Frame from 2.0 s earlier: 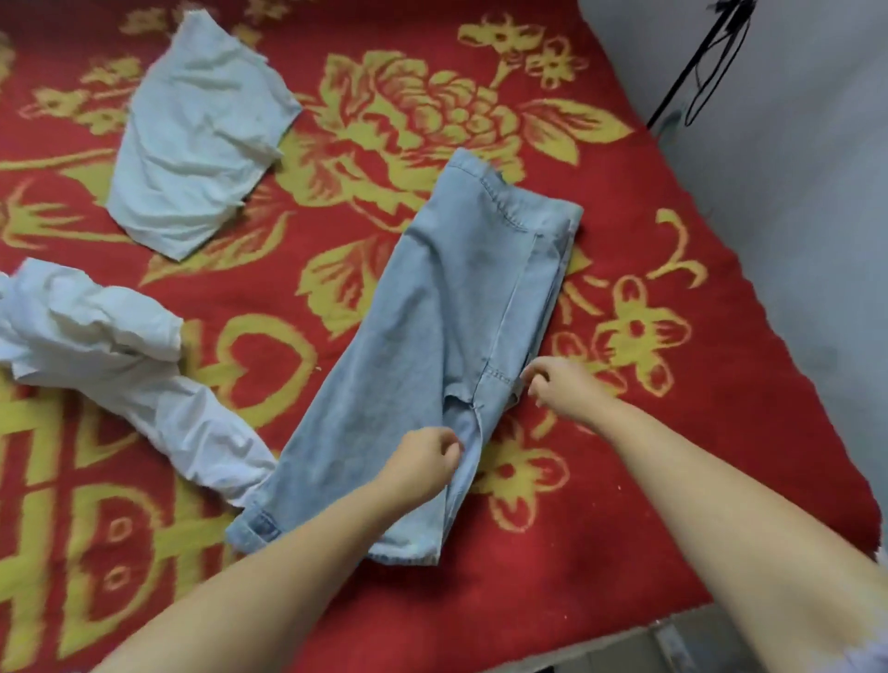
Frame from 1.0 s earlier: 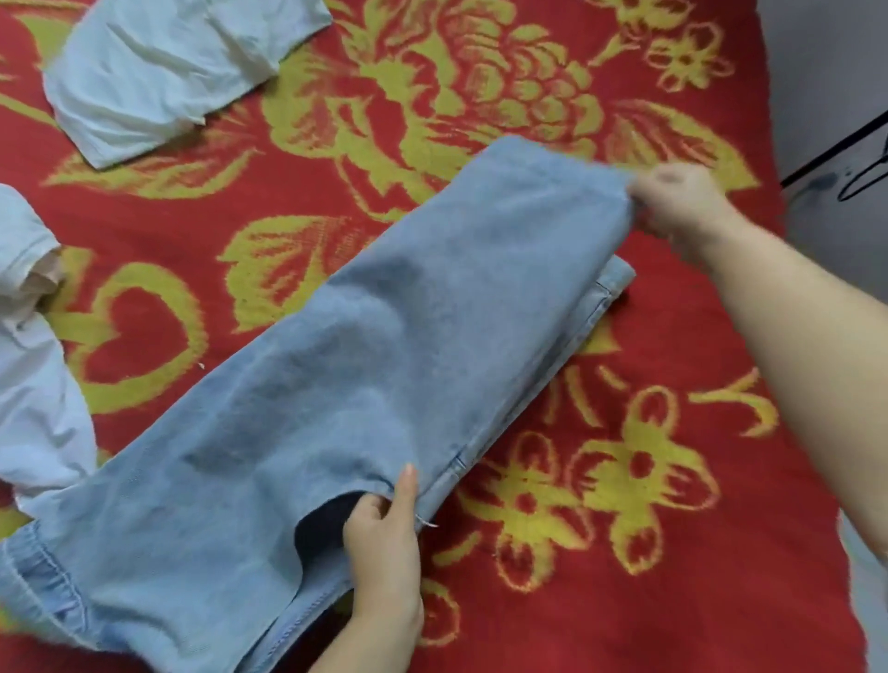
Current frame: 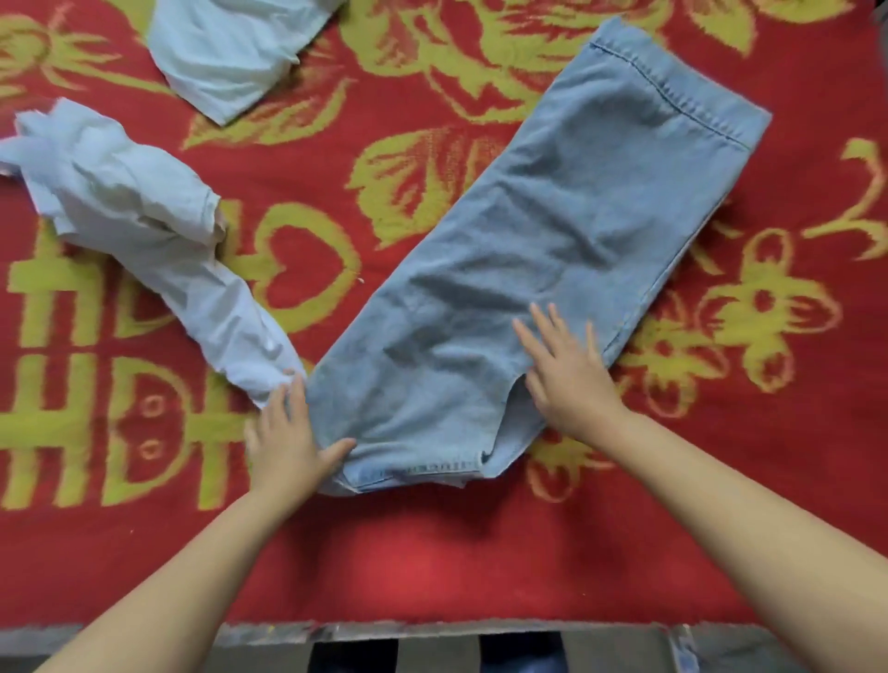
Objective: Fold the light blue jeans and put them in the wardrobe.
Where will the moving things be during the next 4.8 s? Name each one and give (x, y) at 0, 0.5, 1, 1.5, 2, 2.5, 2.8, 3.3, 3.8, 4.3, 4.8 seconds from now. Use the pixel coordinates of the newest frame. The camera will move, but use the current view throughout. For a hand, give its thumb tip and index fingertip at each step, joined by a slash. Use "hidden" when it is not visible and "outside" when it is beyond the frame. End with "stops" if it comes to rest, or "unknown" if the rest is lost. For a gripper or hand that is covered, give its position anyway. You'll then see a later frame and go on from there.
light blue jeans: (527, 264) (482, 301) (457, 346) (508, 299) (514, 297) (475, 346) (477, 347) (466, 349) (474, 349) (446, 371) (448, 359)
left hand: (351, 447)/(302, 387) (304, 447)/(322, 444) (296, 454)/(331, 471) (344, 462)/(405, 389) (369, 399)/(427, 372) (381, 328)/(381, 333) (371, 298)/(376, 300) (413, 389)/(416, 332) (377, 411)/(424, 365) (398, 312)/(409, 273) (421, 393)/(420, 335)
right hand: (527, 367)/(512, 318) (377, 526)/(370, 435) (411, 533)/(407, 535) (397, 471)/(414, 396) (475, 462)/(443, 400) (540, 354)/(546, 349) (432, 415)/(451, 359) (473, 387)/(483, 343) (516, 456)/(479, 393) (502, 338)/(507, 293) (456, 395)/(467, 347)

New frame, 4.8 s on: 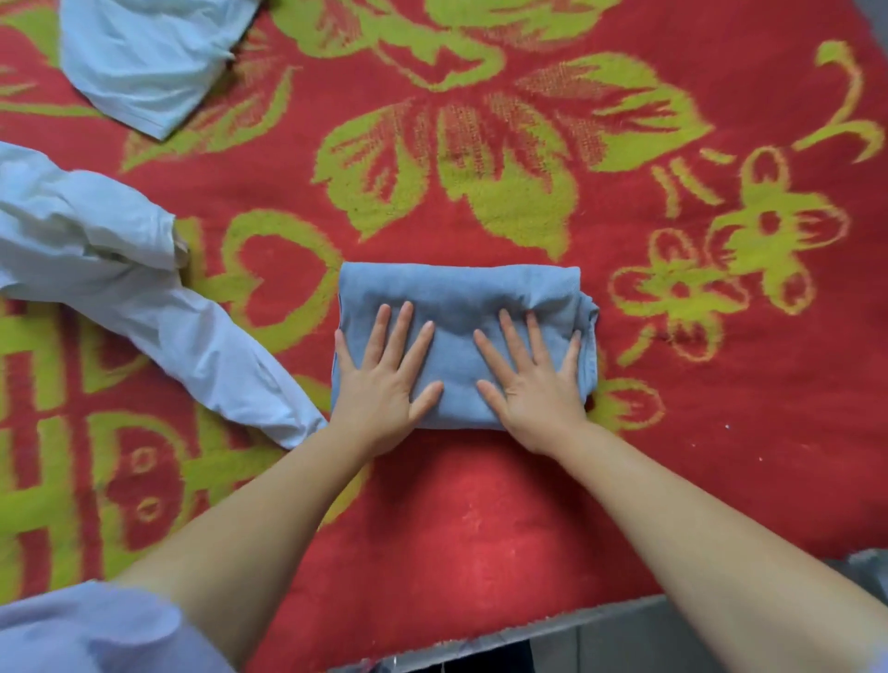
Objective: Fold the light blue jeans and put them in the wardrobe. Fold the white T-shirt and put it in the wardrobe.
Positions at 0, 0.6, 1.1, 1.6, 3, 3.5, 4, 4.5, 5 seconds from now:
light blue jeans: (462, 344) (454, 291) outside hidden outside outside outside outside outside
left hand: (440, 386)/(426, 325) (410, 333)/(411, 278) outside unknown
right hand: (477, 381)/(479, 327) (514, 315)/(465, 270) outside unknown

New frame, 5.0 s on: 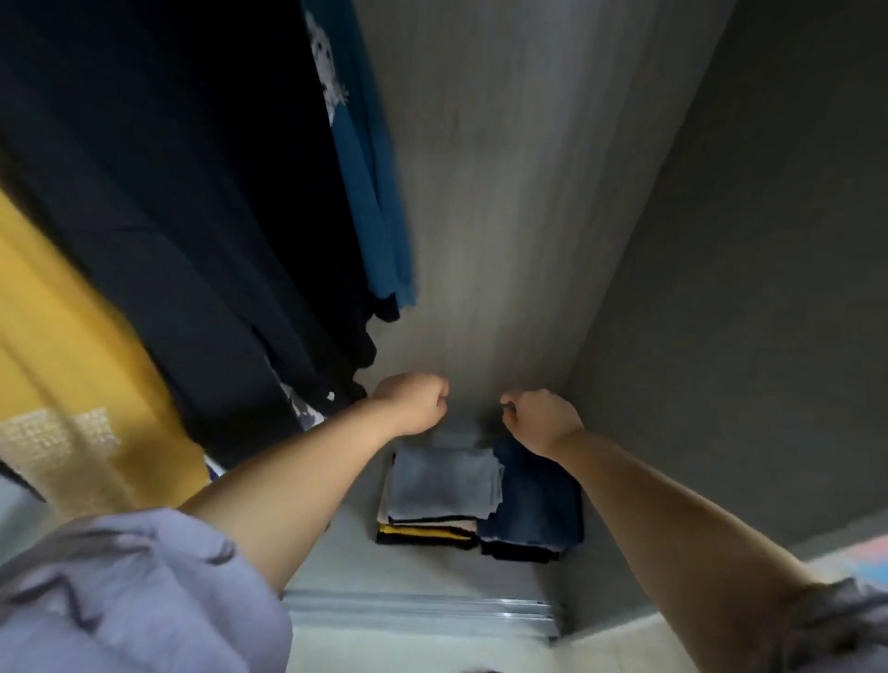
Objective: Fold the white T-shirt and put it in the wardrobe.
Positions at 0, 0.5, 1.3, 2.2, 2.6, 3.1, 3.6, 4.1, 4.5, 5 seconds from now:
left hand: (440, 395)/(442, 394) (504, 485)/(515, 490) outside outside outside outside outside unknown
right hand: (507, 404)/(501, 395) (590, 547)/(576, 523) unknown

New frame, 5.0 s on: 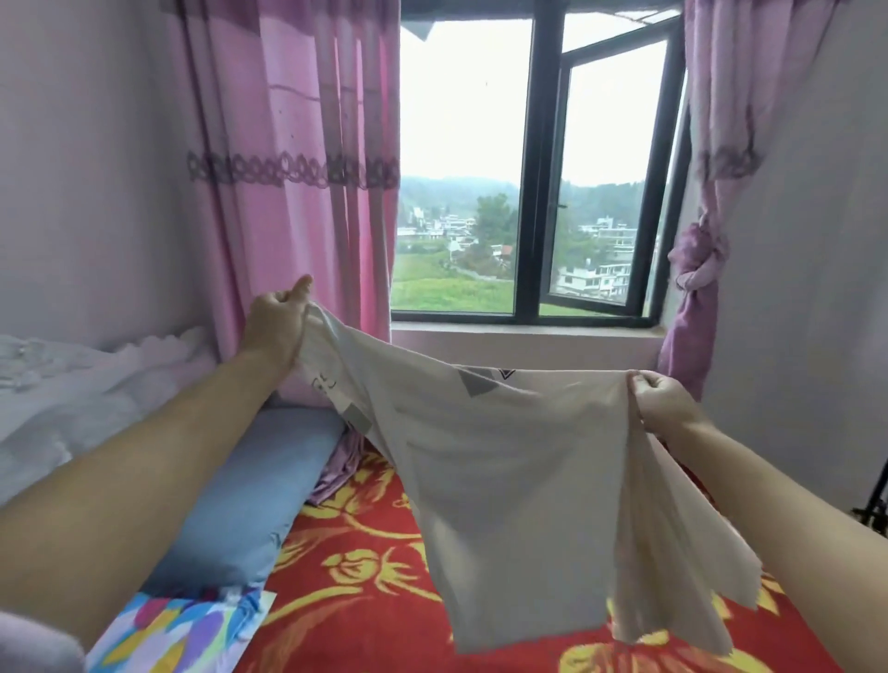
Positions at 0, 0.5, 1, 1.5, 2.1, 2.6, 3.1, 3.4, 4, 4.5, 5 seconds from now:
white T-shirt with black letter print: (520, 486) (440, 565) (441, 544) (453, 484) (457, 572) (438, 571) (428, 564) (453, 585) (468, 597) (467, 567) (418, 554)
left hand: (311, 275)/(309, 311) (505, 299)/(480, 310) (406, 455)/(402, 481) (364, 426)/(370, 434) (429, 386)/(445, 392) (445, 505)/(440, 518) (449, 440)/(457, 439) (453, 455)/(451, 418) (371, 466)/(371, 478) (331, 371)/(327, 382) (383, 375)/(335, 389)
right hand: (628, 376)/(611, 382) (458, 382)/(453, 394) (537, 344)/(534, 349) (548, 313)/(544, 329) (504, 427)/(526, 361) (512, 350)/(503, 357) (459, 417)/(450, 440) (434, 382)/(423, 386) (536, 387)/(541, 404) (518, 404)/(552, 432) (548, 397)/(545, 406)

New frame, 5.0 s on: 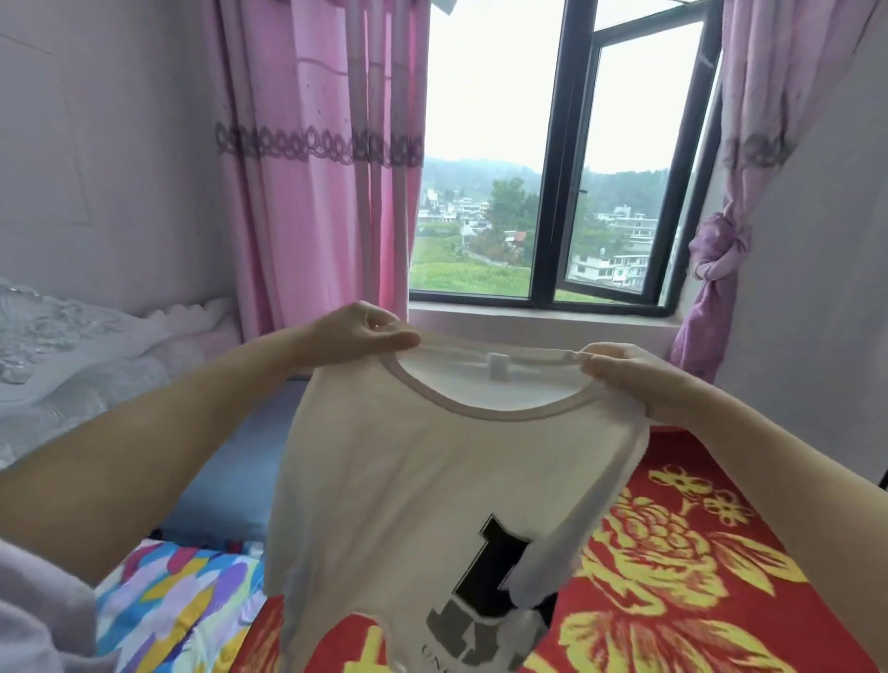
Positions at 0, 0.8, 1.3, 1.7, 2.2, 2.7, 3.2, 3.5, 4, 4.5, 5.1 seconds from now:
white T-shirt with black letter print: (451, 500) (462, 544) (470, 513) (482, 489) (458, 471) (492, 503) (643, 481) (548, 629) outside outside outside
left hand: (425, 337)/(379, 349) (469, 378)/(486, 373) (464, 362)/(456, 371) (498, 352)/(498, 362) (486, 323)/(489, 328) (456, 355)/(459, 357) (513, 380)/(534, 372) (401, 555)/(422, 555) outside outside outside
right hand: (573, 367)/(569, 377) (452, 368)/(453, 371) (508, 370)/(485, 370) (569, 463)/(567, 471) (545, 479)/(537, 485) (610, 515)/(610, 521) (799, 482)/(782, 486) outside outside outside outside

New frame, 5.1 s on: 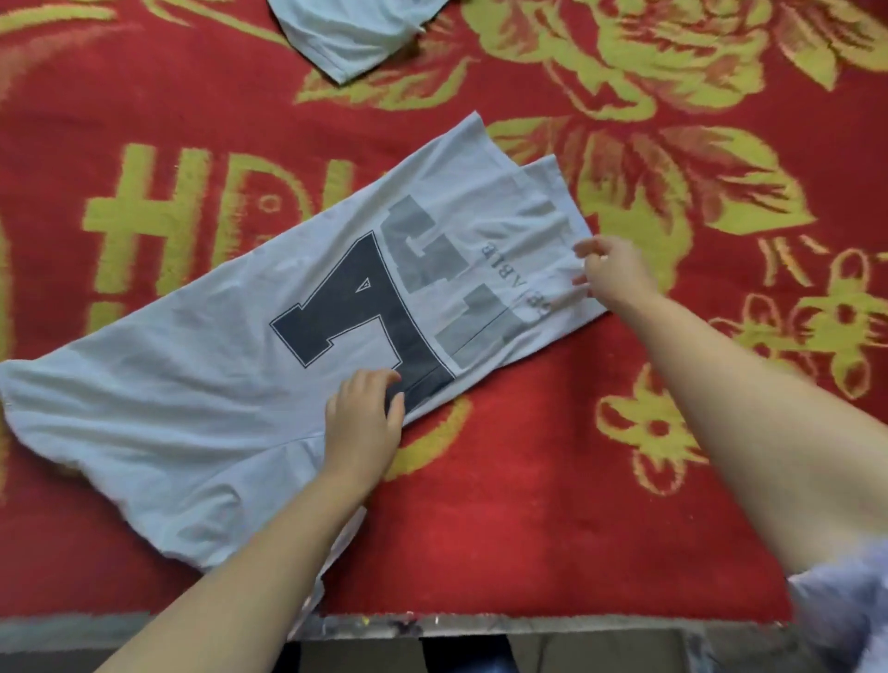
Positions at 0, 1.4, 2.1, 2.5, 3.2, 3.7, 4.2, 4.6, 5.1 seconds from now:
white T-shirt with black letter print: (326, 333) (358, 345) (366, 338) (376, 313) (376, 299) (372, 328) (354, 344) (367, 336) (332, 358)
left hand: (395, 395)/(394, 380) (362, 464)/(380, 421) (605, 286)/(561, 254) (562, 210)/(523, 241) (549, 186)/(544, 201) (546, 316)/(535, 276) (451, 391)/(450, 388) (224, 516)/(230, 494) (278, 571)/(296, 566)
right hand: (595, 260)/(574, 252) (618, 299)/(624, 313) (547, 224)/(547, 228) (569, 193)/(549, 206) (519, 184)/(519, 188) (538, 189)/(547, 216) (586, 244)/(596, 249) (463, 396)/(457, 385) (336, 533)/(330, 528)

